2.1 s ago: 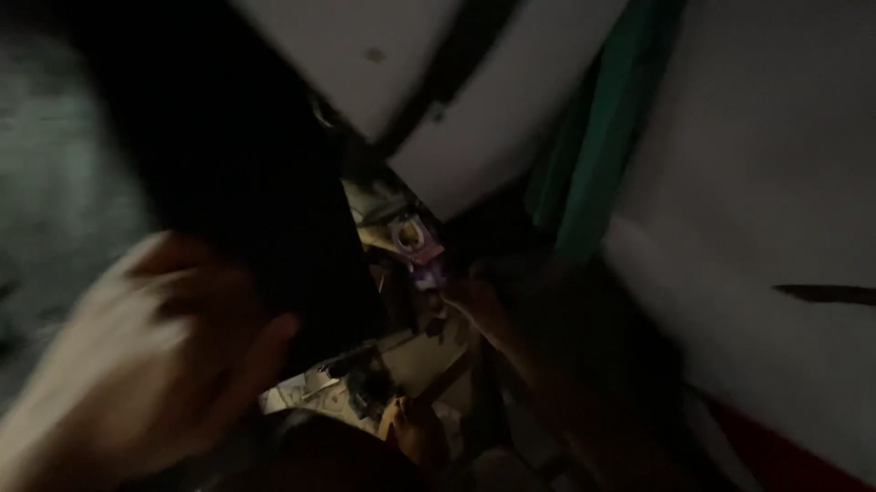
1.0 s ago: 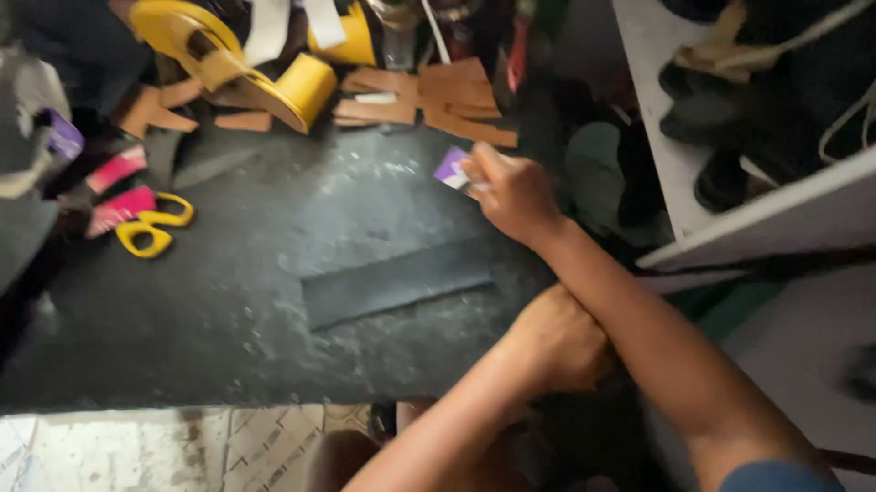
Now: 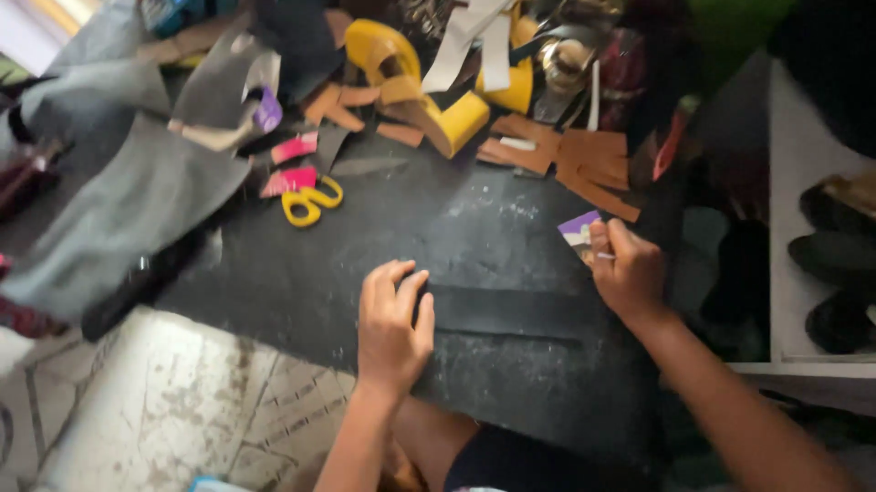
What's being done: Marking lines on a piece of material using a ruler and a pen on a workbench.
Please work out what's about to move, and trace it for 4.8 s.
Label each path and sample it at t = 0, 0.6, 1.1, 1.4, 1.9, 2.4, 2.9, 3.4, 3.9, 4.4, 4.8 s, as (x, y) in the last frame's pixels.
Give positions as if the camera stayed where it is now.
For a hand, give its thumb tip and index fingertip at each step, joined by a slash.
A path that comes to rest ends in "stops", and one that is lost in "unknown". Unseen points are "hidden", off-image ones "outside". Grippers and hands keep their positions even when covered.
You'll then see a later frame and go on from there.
purple printed card template: (584, 238) (588, 209) (590, 200) (594, 205) (604, 201) (457, 285) (449, 292) (446, 289) (447, 293) stops
black leather strip with grey back: (500, 313) (491, 307) (498, 301) (506, 303) (516, 292) stops
clear ballpoint pen: (605, 256) (613, 225) (604, 216) (606, 222) (608, 216) (475, 258) (465, 262) stops
left hand: (425, 299)/(422, 277) (412, 277)/(412, 273) (409, 292)/(414, 257) (408, 294)/(409, 246) (449, 305)/(447, 267) (387, 291)/(387, 262) (414, 298)/(414, 283) (428, 298)/(426, 283) (426, 305)/(426, 287) stops
right hand: (593, 227)/(606, 248) (593, 197)/(612, 215) (593, 200)/(603, 190) (600, 191)/(609, 188) (616, 176)/(619, 185) (449, 268)/(457, 262) (448, 276)/(457, 266) (444, 274)/(455, 266) (446, 274)/(452, 267) (459, 277)/(449, 270) (457, 276)/(455, 266)

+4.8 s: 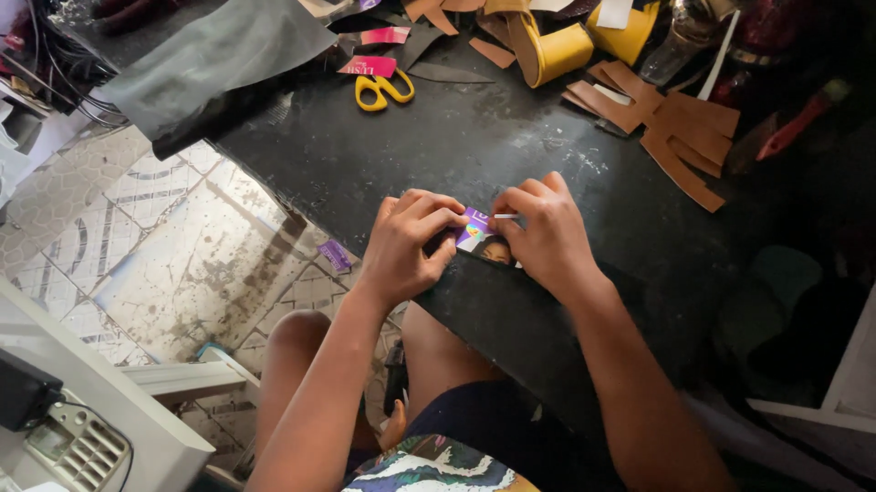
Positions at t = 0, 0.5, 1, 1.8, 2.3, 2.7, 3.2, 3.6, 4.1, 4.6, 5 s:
purple printed card template: (486, 239) (504, 200) (615, 143) (644, 159) (500, 244) (492, 233) (489, 259) (486, 265) stops
black leather strip with grey back: (547, 264) (536, 263) (541, 263) (533, 288) (529, 282) (526, 277) (512, 326) (507, 329) stops
clear ballpoint pen: (508, 216) (533, 204) (636, 181) (575, 208) (541, 223) (528, 215) (523, 235) (523, 244) (530, 234) (535, 236) (538, 235)
left hand: (453, 242)/(459, 226) (443, 242)/(464, 212) (461, 233)/(472, 227) (470, 209)/(469, 204) (435, 211)/(446, 197) (455, 237)/(455, 226) (450, 235)/(446, 222) (455, 240)/(456, 227) (481, 272)/(476, 258) (476, 272)/(469, 263) (476, 272)/(468, 270)
right hand: (496, 223)/(498, 213) (529, 201)/(528, 194) (634, 132)/(647, 144) (671, 144)/(684, 158) (505, 224)/(516, 221) (498, 215)/(514, 214) (497, 242)/(519, 238) (495, 246)/(516, 250) (491, 249)/(524, 247) (493, 250)/(525, 251) (492, 249)/(527, 256)

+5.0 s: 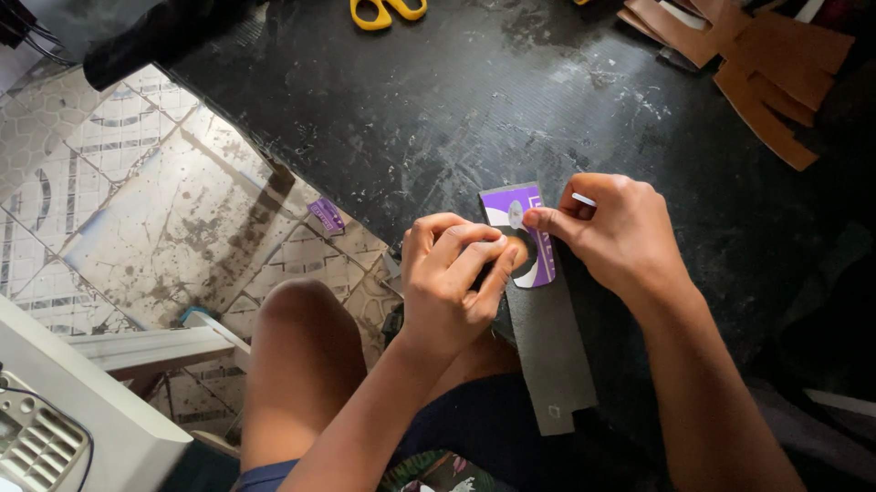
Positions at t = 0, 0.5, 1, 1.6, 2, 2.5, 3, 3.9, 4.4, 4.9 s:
clear ballpoint pen: (584, 200) (582, 207) (575, 205) (575, 205) (573, 205) (571, 211) (566, 223) (575, 230) stops
right hand: (528, 216)/(569, 225) (528, 218)/(565, 229) (523, 216)/(558, 223) (525, 214)/(561, 227) (524, 212)/(563, 228) (527, 210)/(559, 220) (525, 216)/(551, 222) (534, 217)/(557, 224) stops

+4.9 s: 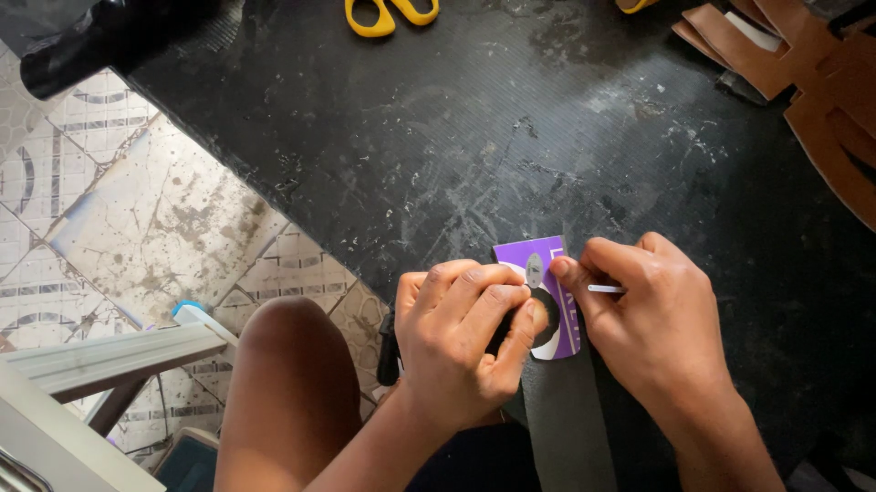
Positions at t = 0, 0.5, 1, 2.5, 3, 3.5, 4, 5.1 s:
purple printed card template: (539, 298) (540, 300) (541, 302) (532, 299) (526, 303) (524, 291) (523, 284) (537, 294)
clear ballpoint pen: (606, 288) (612, 289) (612, 288) (611, 248) (850, 230) (606, 149) (565, 165) (555, 179)
left hand: (538, 302)/(525, 297) (539, 303)/(524, 302) (542, 306)/(525, 308) (526, 331)/(543, 295) (531, 323)/(534, 289) (541, 327)/(537, 279) (553, 318)/(544, 276) (529, 324)/(551, 278)
right hand: (556, 268)/(591, 284) (559, 270)/(588, 280) (558, 271)/(587, 283) (548, 260)/(587, 273) outside/(755, 219) (539, 163)/(538, 171) (504, 201)/(524, 201) (506, 203)/(525, 207)

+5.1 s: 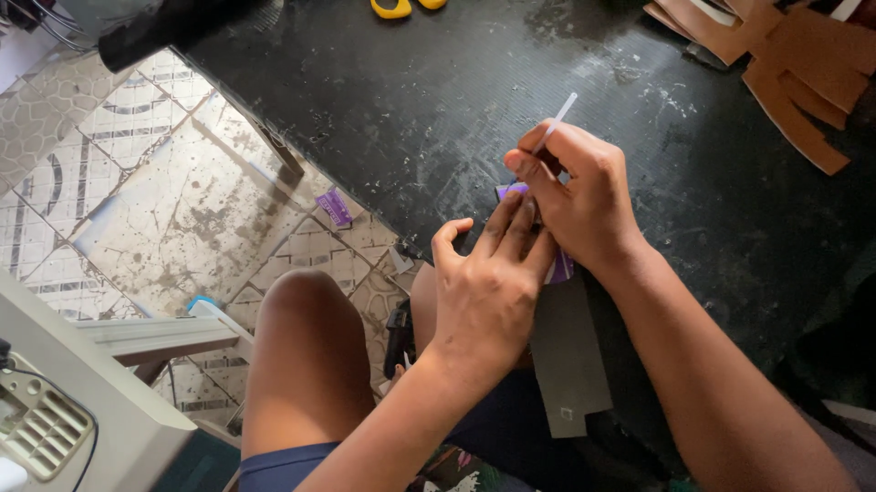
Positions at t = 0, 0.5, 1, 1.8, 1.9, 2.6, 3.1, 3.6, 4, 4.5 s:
purple printed card template: (537, 234) (537, 234) (536, 233) (537, 231) (538, 229) (539, 229) (539, 229) (551, 245) stops
clear ballpoint pen: (547, 134) (548, 137) (565, 134) (567, 137) (571, 134) (582, 127) (584, 126) (748, 101) (623, 158) (611, 162)
left hand: (530, 260)/(547, 218) (532, 255)/(544, 218) (530, 256)/(550, 211) (532, 257)/(556, 206) (533, 254)/(558, 206) (535, 253)/(559, 205) (537, 251)/(560, 204) (532, 256)/(561, 211) stops
right hand: (508, 157)/(524, 160) (512, 159)/(524, 157) (535, 147)/(549, 152) (537, 147)/(553, 150) (545, 142)/(562, 147) (557, 138)/(573, 147) (555, 136)/(573, 145) (680, 99)/(674, 104) (588, 170)/(592, 172) (584, 170)/(590, 173)

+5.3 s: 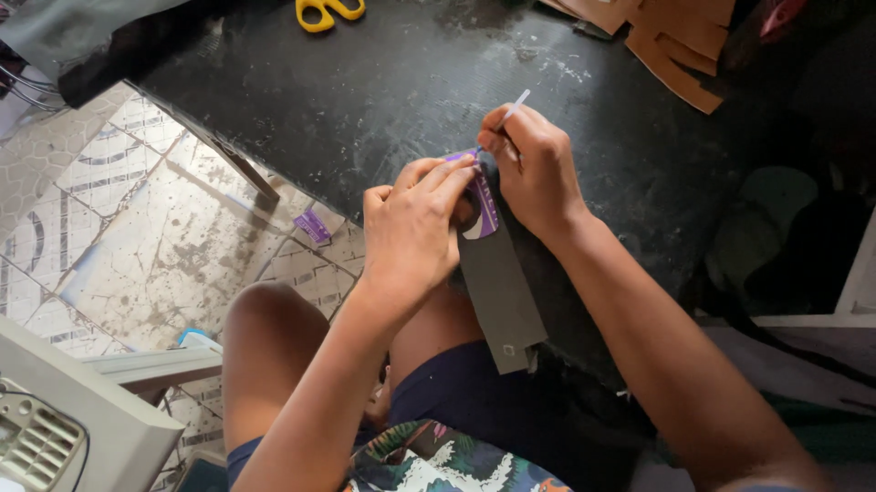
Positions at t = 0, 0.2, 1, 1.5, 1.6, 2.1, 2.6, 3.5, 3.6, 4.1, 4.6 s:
clear ballpoint pen: (501, 123) (504, 133) (498, 127) (498, 139) (498, 135) (506, 158) (510, 178) (513, 184) (510, 186) (528, 201) (525, 214)
left hand: (447, 216)/(471, 168) (452, 213)/(473, 169) (484, 216)/(469, 164) (484, 217)/(468, 167) (485, 217)/(469, 167) (486, 216)/(466, 168) (486, 217)/(470, 175) (487, 214)/(467, 169) (488, 216)/(467, 169) (492, 223)/(472, 176) (496, 225)/(471, 175)
right hand: (493, 132)/(491, 131) (488, 149)/(499, 149) (476, 144)/(488, 143) (480, 160)/(487, 160) (480, 156)/(488, 153) (490, 172)/(494, 171) (498, 190)/(502, 189) (494, 193)/(504, 196) (490, 200)/(502, 201) (500, 214)/(514, 213) (501, 223)/(512, 221)

